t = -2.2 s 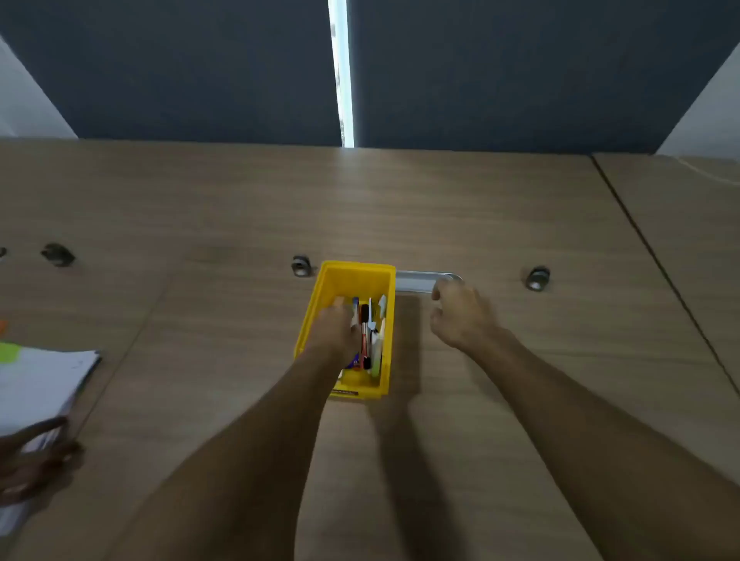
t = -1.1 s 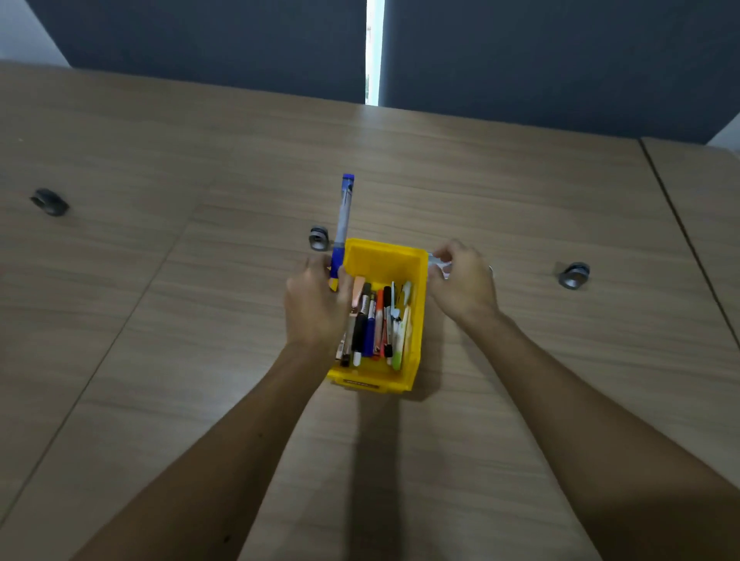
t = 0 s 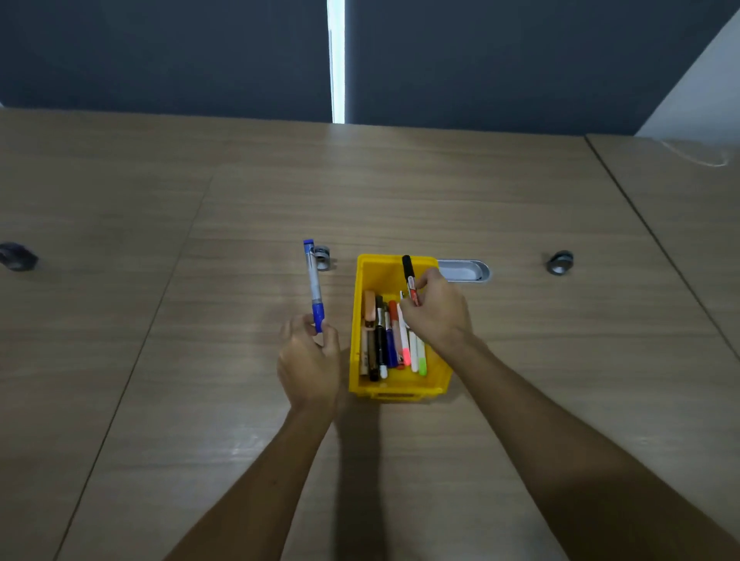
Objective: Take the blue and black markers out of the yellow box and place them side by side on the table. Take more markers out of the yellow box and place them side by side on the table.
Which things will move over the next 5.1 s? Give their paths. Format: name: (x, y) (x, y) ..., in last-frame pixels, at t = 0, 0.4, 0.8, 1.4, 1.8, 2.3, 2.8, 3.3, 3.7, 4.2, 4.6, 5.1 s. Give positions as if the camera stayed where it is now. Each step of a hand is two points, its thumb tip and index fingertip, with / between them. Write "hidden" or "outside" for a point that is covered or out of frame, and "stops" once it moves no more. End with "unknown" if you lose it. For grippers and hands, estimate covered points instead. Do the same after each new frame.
blue marker with grey barrel: (313, 286) (408, 273) (506, 327) (455, 328) (458, 337) stops
black marker with red and white label: (410, 281) (502, 294) (553, 313) (491, 332) (465, 335) stops
thick black marker with grey end: (380, 333) (380, 333) (380, 333) (380, 333) (380, 333) (380, 333) (380, 333) (351, 278) (304, 314) (301, 328) (315, 280) (481, 274)
thick dark blue marker: (390, 339) (390, 339) (390, 339) (390, 339) (390, 339) (390, 339) (390, 339) (390, 339) (390, 339) (385, 366) (405, 301) (549, 295)
left hand: (325, 322)/(317, 322) (412, 316)/(403, 314) (506, 362)/(503, 363) (459, 355)/(461, 364) (474, 367)/(461, 353) (456, 313)/(441, 299) (401, 348)/(377, 335) (361, 313)/(350, 297) (317, 344)/(305, 331) (316, 355)/(305, 343) (343, 312)/(324, 296) (495, 308)/(494, 297)
right hand: (405, 298)/(417, 289) (498, 309)/(506, 296) (552, 324)/(554, 317) (495, 343)/(492, 337) (494, 347)/(496, 342) (512, 354)/(505, 351) (502, 347)/(496, 344) (431, 267)/(431, 258) (382, 334)/(385, 329) (376, 332)/(380, 327) (397, 287)/(404, 305) (550, 310)/(547, 298)

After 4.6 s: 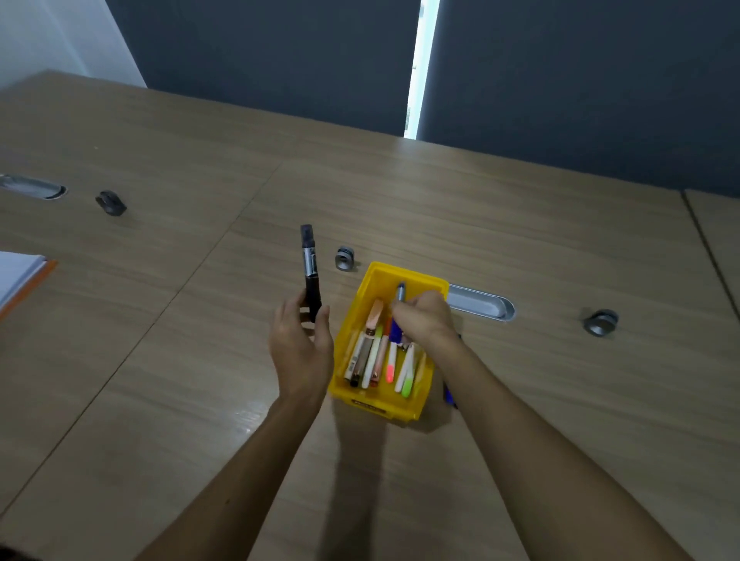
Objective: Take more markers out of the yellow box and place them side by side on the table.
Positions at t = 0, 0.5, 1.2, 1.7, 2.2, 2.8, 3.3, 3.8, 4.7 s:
thick black marker with grey end: (310, 272) (478, 306) (480, 356) (470, 358) stops
thick dark blue marker: (398, 315) (557, 349) (514, 379) (480, 364) stops
marker with red cap: (380, 359) (380, 359) (380, 359) (380, 359) (380, 359) (387, 332) (316, 246) (299, 288) (297, 279)
left hand: (325, 307)/(313, 288) (481, 345)/(484, 333) (480, 385)/(475, 379) (488, 364)/(483, 348) (387, 349)/(378, 337) (399, 365)/(382, 364) (328, 279)/(324, 286) (307, 315)/(304, 323) (308, 312)/(305, 316)
right hand: (393, 299)/(396, 319) (555, 366)/(557, 353) (513, 387)/(517, 379) (501, 378)/(497, 374) (506, 382)/(506, 383) (501, 368)/(498, 366) (414, 295)/(419, 290) (350, 365)/(371, 347) (380, 347)/(379, 343)

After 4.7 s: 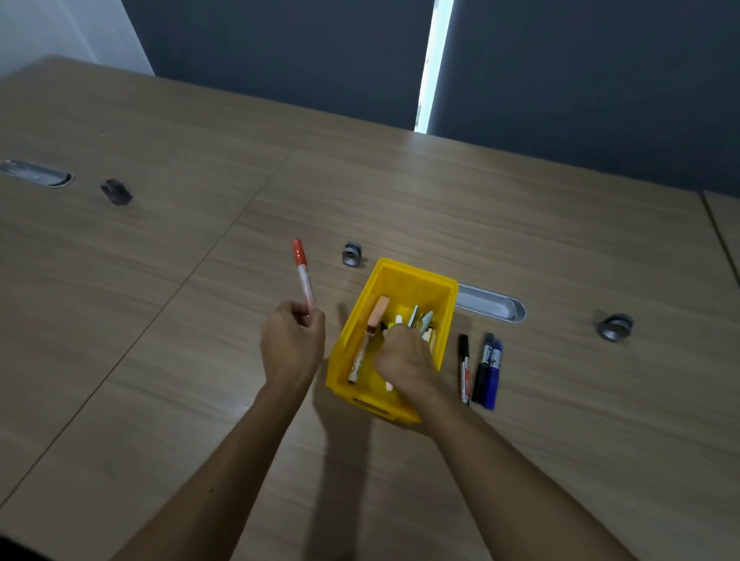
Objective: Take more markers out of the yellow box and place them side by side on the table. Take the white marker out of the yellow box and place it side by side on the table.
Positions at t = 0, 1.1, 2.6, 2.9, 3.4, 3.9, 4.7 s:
marker with red cap: (304, 274) (525, 369) (486, 369) stops
grey-white marker with black ends: hidden (571, 397) (494, 377) stops
white marker with yellow end: (390, 349) (390, 349) (390, 349) (400, 337) (323, 279) (295, 306) (395, 250)
white marker with bare dark tip: (360, 357) (360, 357) (360, 357) (360, 357) (360, 357) (367, 357) (474, 315)
left hand: (315, 309)/(312, 313) (522, 407)/(518, 402) (410, 368)/(394, 364) (405, 366)/(391, 361) (340, 297)/(330, 298) (313, 319)/(306, 326) (399, 275)/(391, 275)
right hand: (387, 347)/(387, 342) (561, 414)/(565, 407) (530, 383)/(529, 391) (525, 368)/(524, 374) (412, 286)/(418, 286) (361, 361)/(373, 357) (473, 327)/(467, 322)

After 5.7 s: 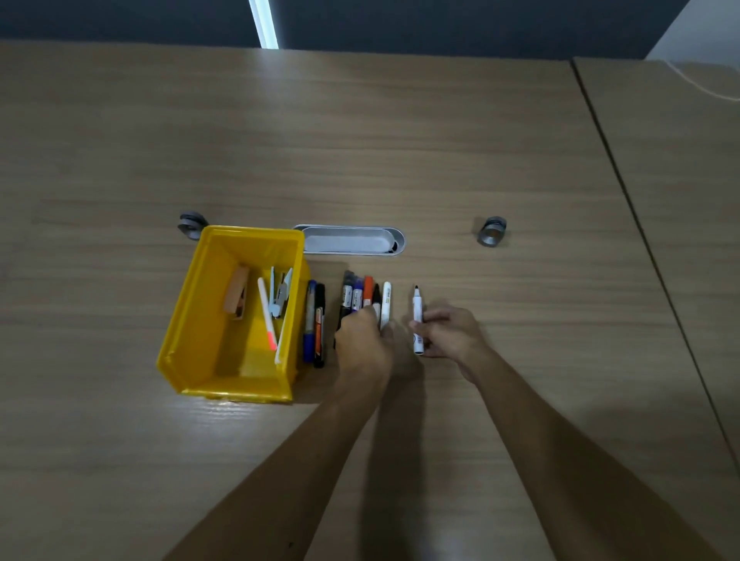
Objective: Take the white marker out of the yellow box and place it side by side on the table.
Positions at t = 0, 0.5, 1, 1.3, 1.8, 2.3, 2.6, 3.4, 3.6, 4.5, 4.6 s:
white marker with bare dark tip: (417, 320) (393, 315) stops
white marker with pink end: (267, 313) (267, 313) (267, 313) (264, 303) (234, 288) (95, 275) (104, 295) (112, 300) (111, 276) (409, 291) (409, 297)
white marker with green end: (289, 338) (289, 338) (289, 338) (289, 338) (289, 338) hidden hidden (242, 303) (247, 261) (449, 323) (450, 326)
left hand: (389, 320)/(380, 322) (314, 251)/(306, 252) (269, 310)/(242, 275) (279, 328)/(266, 326) (231, 319)/(230, 313) (100, 312)/(105, 305) (112, 326)/(114, 321) (115, 335)/(118, 328) (120, 317)/(122, 307) (400, 318)/(403, 319) (403, 322)/(404, 325)
right hand: (408, 323)/(416, 319) (413, 321)/(413, 322) (400, 316)/(403, 320) (397, 312)/(399, 313) (334, 254)/(341, 240) (237, 320)/(264, 297) (244, 328)/(284, 302) (234, 316)/(242, 302) (243, 270)/(249, 259) (447, 331)/(451, 321) (446, 333)/(451, 322)

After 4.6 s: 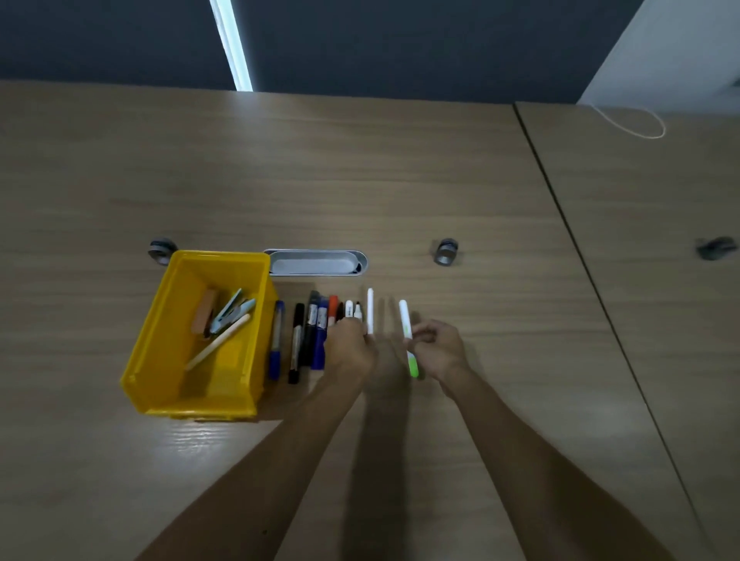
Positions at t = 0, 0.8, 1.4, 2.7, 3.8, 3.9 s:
white marker with pink end: (370, 312) (364, 333) stops
white marker with green end: (408, 338) (370, 342) stops
plain white marker: (219, 341) (219, 341) (237, 324) (78, 305) (326, 301) (359, 311)
thin white marker with black cap: hidden hidden hidden (232, 325) (408, 320) (424, 323)
left hand: (364, 335)/(365, 339) (342, 301)/(333, 296) (229, 354)/(222, 331) (93, 331)/(82, 324) (332, 319)/(328, 317) (363, 329)/(357, 327)
right hand: (404, 345)/(409, 335) (400, 348)/(397, 344) (369, 348)/(367, 342) (219, 361)/(236, 337) (413, 338)/(406, 321) (426, 340)/(417, 325)

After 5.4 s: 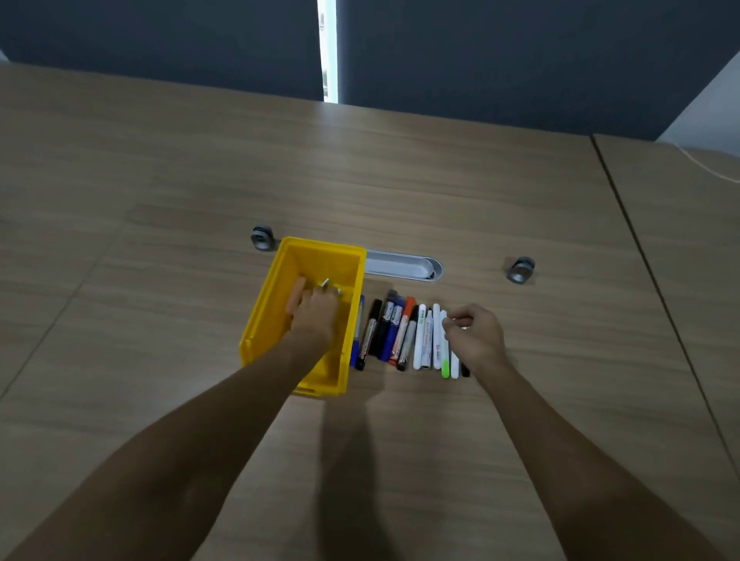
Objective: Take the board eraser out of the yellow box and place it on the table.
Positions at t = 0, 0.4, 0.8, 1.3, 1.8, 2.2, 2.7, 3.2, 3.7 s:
light blue stapler: (327, 286) (335, 292) (335, 296) (206, 238) (219, 263) (237, 240) (402, 272) (473, 331) (485, 332)
pink stapler: (296, 295) (296, 295) (296, 295) (296, 295) (300, 297) (319, 260) (478, 292) (496, 335) (496, 340)
left hand: (329, 320)/(330, 293) (322, 310)/(320, 284) (323, 311)/(321, 292) (205, 253)/(191, 236) (221, 275)/(205, 260) (246, 254)/(232, 239) (415, 284)/(406, 270) (482, 342)/(481, 346) (488, 338)/(485, 347)
right hand: (450, 321)/(448, 316) (434, 311)/(433, 308) (422, 297)/(419, 292) (293, 264)/(301, 265) (293, 276)/(302, 299) (333, 267)/(336, 251) (490, 304)/(499, 296) (509, 352)/(517, 345) (508, 351)/(517, 346)

